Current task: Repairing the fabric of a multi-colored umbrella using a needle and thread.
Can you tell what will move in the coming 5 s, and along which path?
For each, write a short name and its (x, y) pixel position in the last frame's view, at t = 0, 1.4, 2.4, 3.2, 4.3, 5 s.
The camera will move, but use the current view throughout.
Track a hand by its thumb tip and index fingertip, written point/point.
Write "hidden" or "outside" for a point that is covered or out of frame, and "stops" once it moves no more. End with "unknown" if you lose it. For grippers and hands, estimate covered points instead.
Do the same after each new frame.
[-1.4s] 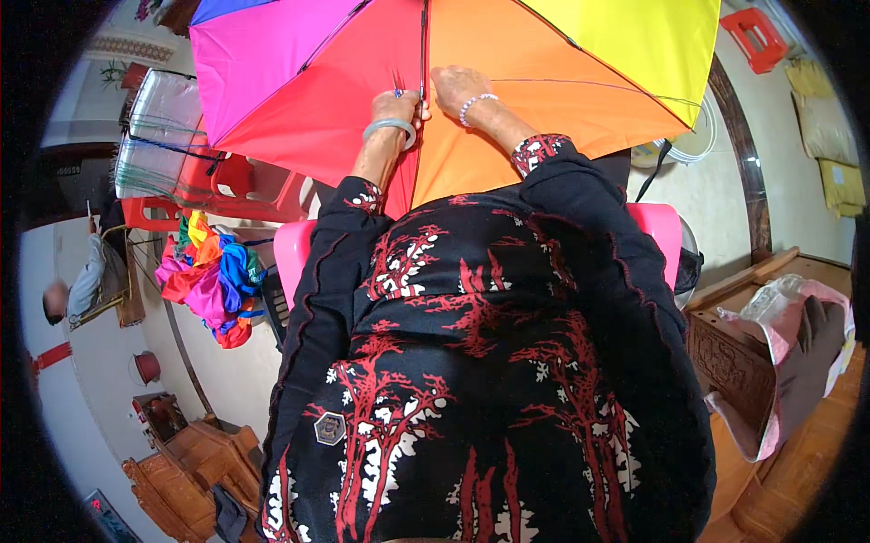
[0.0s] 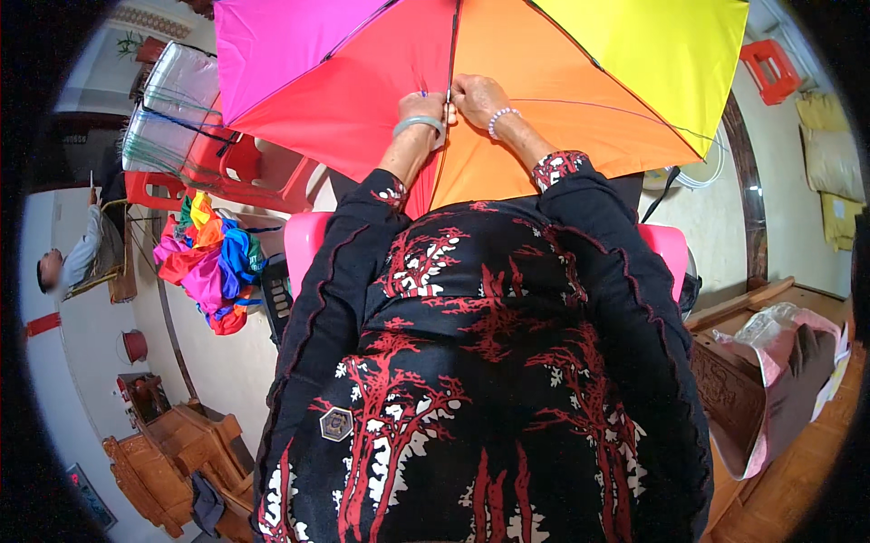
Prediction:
multi-colored umbrella: (462, 68) outside outside outside (480, 7) (476, 14)
needle and thread: (453, 92) (474, 93) (487, 91) (502, 92) outside (492, 57)
small blue thread snips: (423, 88) (451, 88) (464, 82) (466, 83) (448, 85) (451, 85)
left hand: (444, 93)/(450, 101) (464, 96)/(466, 102) (483, 111)/(477, 110) (469, 117)/(469, 113) (466, 84)/(464, 100) (461, 93)/(457, 100)
right hand: (460, 91)/(462, 93) (476, 92)/(479, 96) (489, 92)/(492, 93) (498, 96)/(503, 95) unknown

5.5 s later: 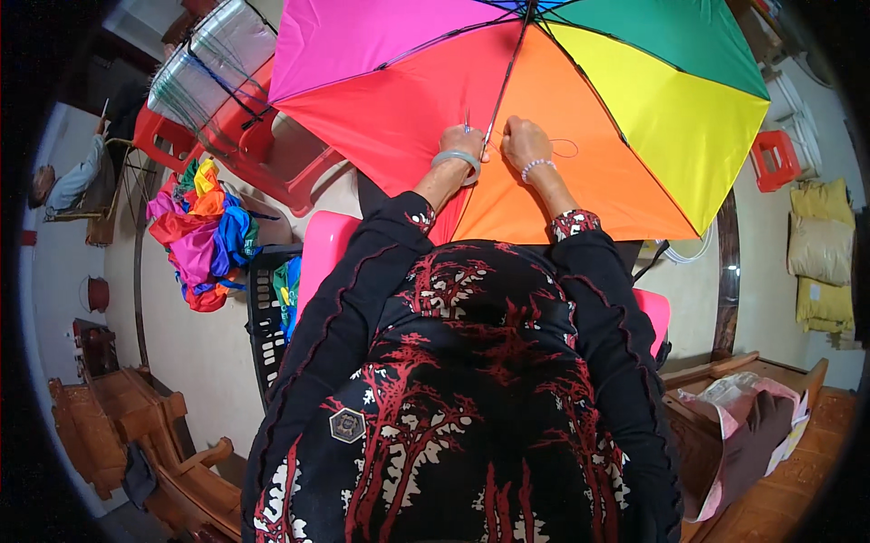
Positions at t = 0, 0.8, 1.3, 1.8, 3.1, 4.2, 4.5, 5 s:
multi-colored umbrella: (519, 75) (518, 80) (520, 79) (518, 83) (516, 78) (525, 25) stops
left hand: (476, 135)/(481, 146) (477, 132)/(484, 141) (486, 133)/(485, 141) (475, 131)/(482, 139) (469, 131)/(473, 137) (491, 136)/(491, 140) (495, 131)/(498, 137) (495, 135)/(500, 140)
right hand: (510, 130)/(512, 132) (499, 138)/(503, 137) (496, 132)/(498, 131) (494, 137)/(502, 133) (494, 142)/(505, 137) (506, 138)/(506, 137) stops

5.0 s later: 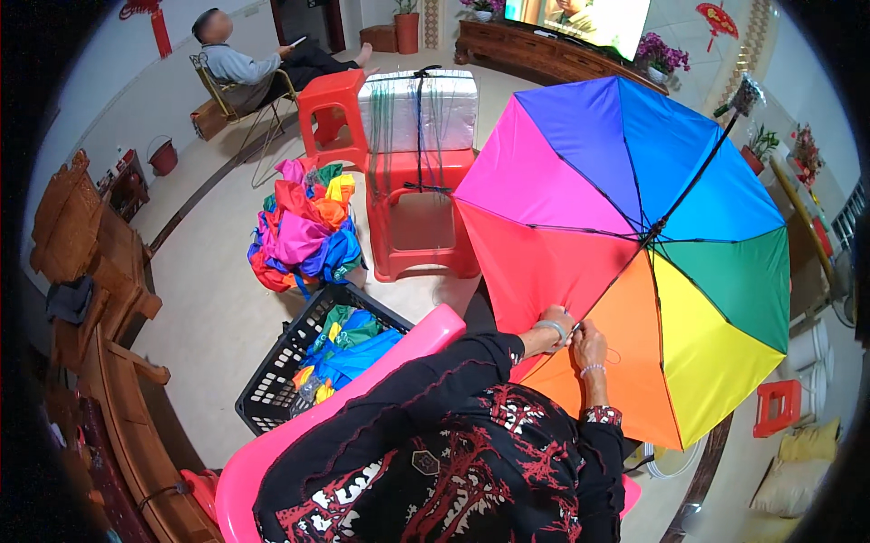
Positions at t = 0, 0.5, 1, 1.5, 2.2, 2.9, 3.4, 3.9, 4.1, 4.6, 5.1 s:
multi-colored umbrella: (636, 247) (621, 262) (620, 280) (620, 279) (622, 285) (637, 246) (638, 250) (626, 266) stops
needle and thread: (576, 326) (570, 317) (571, 323) (572, 318) (578, 323) (576, 328) (574, 332) (597, 315) (611, 314) (615, 319) (602, 325)
small blue thread snips: (565, 307) (552, 293) (556, 299) (558, 301) (563, 301) (564, 305) (564, 309) (559, 298) (563, 302) (566, 303) (577, 298)
left hand: (570, 320)/(572, 326) (558, 307)/(561, 316) (559, 312)/(559, 318) (566, 315)/(565, 323) (565, 314)/(562, 321) (573, 316)/(571, 324) (567, 327)/(568, 327) (563, 318)/(559, 316) (570, 312)/(567, 319) (568, 309)/(566, 319) (588, 305)/(583, 312)
right hand: (580, 329)/(581, 329) (570, 320)/(576, 323) (572, 327)/(577, 327) (574, 324)/(574, 323) (581, 317)/(579, 324) (578, 326)/(574, 332) (581, 329)/(578, 332) (614, 307)/(611, 308) (615, 309)/(613, 310) (620, 315)/(619, 318) (610, 321)/(608, 325)

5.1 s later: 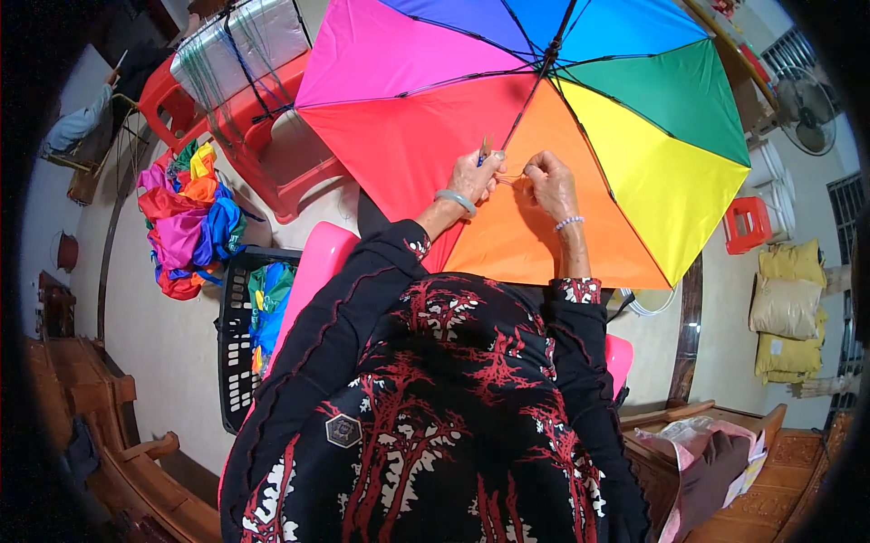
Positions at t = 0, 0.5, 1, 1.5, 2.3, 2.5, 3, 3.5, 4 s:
multi-colored umbrella: (533, 103) (532, 105) (533, 105) (531, 103) (531, 104) (532, 111) (529, 114) (530, 83) (542, 80)
needle and thread: (523, 174) (515, 175) (529, 159) (529, 166) (559, 141) (582, 143) (720, 192) (703, 186) (530, 158)
small blue thread snips: (483, 153) (490, 162) (487, 155) (477, 159) (484, 168) (486, 168) (484, 165) (484, 174) (492, 174)
left hand: (498, 157)/(496, 166) (508, 168)/(504, 180) (506, 164)/(502, 177) (499, 165)/(491, 172) (479, 180)/(471, 175) (480, 180)/(470, 176) (480, 179)/(476, 178) (482, 186)/(471, 185) (484, 182)/(478, 182)
right hand: (531, 166)/(530, 171) (523, 174)/(523, 177) (539, 158)/(537, 156) (532, 165)/(533, 165) (571, 134)/(567, 139) (597, 125)/(593, 128) (753, 183)/(751, 196) (732, 179)/(728, 182) (533, 153)/(535, 153)

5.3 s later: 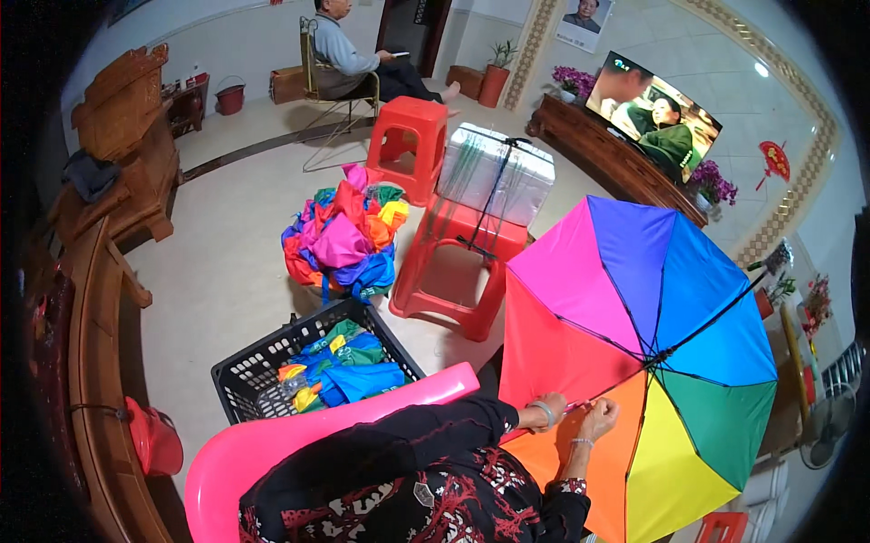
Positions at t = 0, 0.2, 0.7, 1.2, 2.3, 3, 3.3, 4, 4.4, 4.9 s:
multi-colored umbrella: (642, 367) (640, 365) (639, 366) (638, 366) (627, 377) (616, 390) (612, 390) (607, 393) (608, 404) (604, 383)
needle and thread: (591, 403) (585, 406) (577, 419) (580, 422) (594, 418) (564, 405) (596, 417) (574, 404) (586, 420) (591, 415)
small blue thread snips: (572, 406) (570, 403) (569, 403) (575, 403) (563, 382) (564, 382) (563, 385) (569, 388) (570, 389) (561, 385)
left hand: (555, 412)/(550, 410) (557, 412)/(552, 410) (548, 417)/(548, 412) (561, 407)/(558, 406) (568, 396)/(562, 399) (570, 395)/(566, 397) (565, 394)/(559, 396) (559, 397)/(555, 395) (559, 402)/(554, 398) (552, 398)/(544, 388)
right hand: (603, 401)/(601, 403) (602, 401)/(600, 405) (590, 415)/(588, 416) (594, 418)/(590, 420) (603, 417)/(599, 415) (556, 408)/(557, 408) (610, 418)/(608, 418) (572, 411)/(575, 409) (582, 424)/(580, 424) (585, 423)/(582, 422)

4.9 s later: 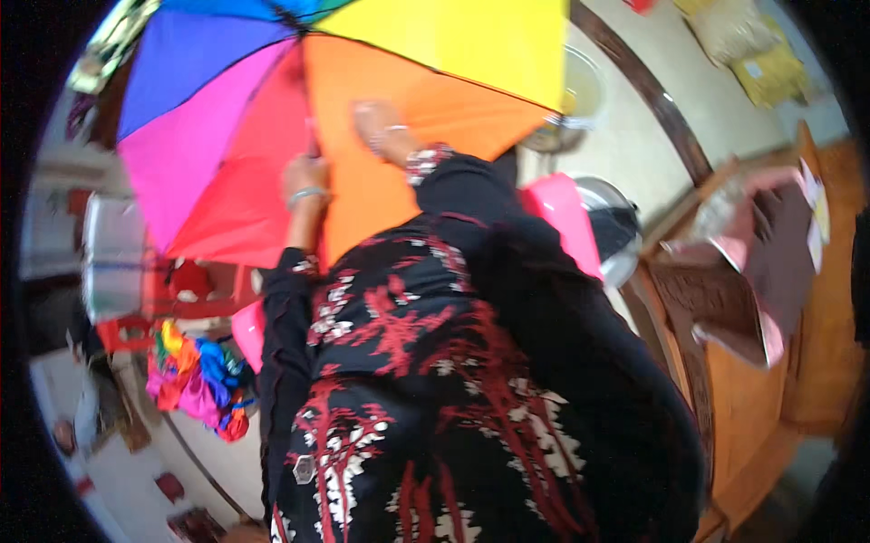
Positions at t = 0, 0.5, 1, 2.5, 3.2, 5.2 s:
multi-colored umbrella: (319, 88) (316, 59) (301, 47) stops
needle and thread: (355, 107) (380, 87) (385, 92) (342, 140) (333, 146) outside
small blue thread snips: (311, 147) (326, 138) (340, 132) (316, 136) (306, 143) (351, 125)
left hand: (325, 159)/(315, 167) (333, 144)/(329, 147) (346, 138)/(346, 139) (324, 135)/(327, 140) (320, 138)/(324, 143) (350, 142)/(345, 142)
right hand: (363, 116)/(365, 117) (385, 75)/(389, 80) (384, 78)/(388, 82) (341, 149)/(340, 149) (334, 147)/(333, 144) outside

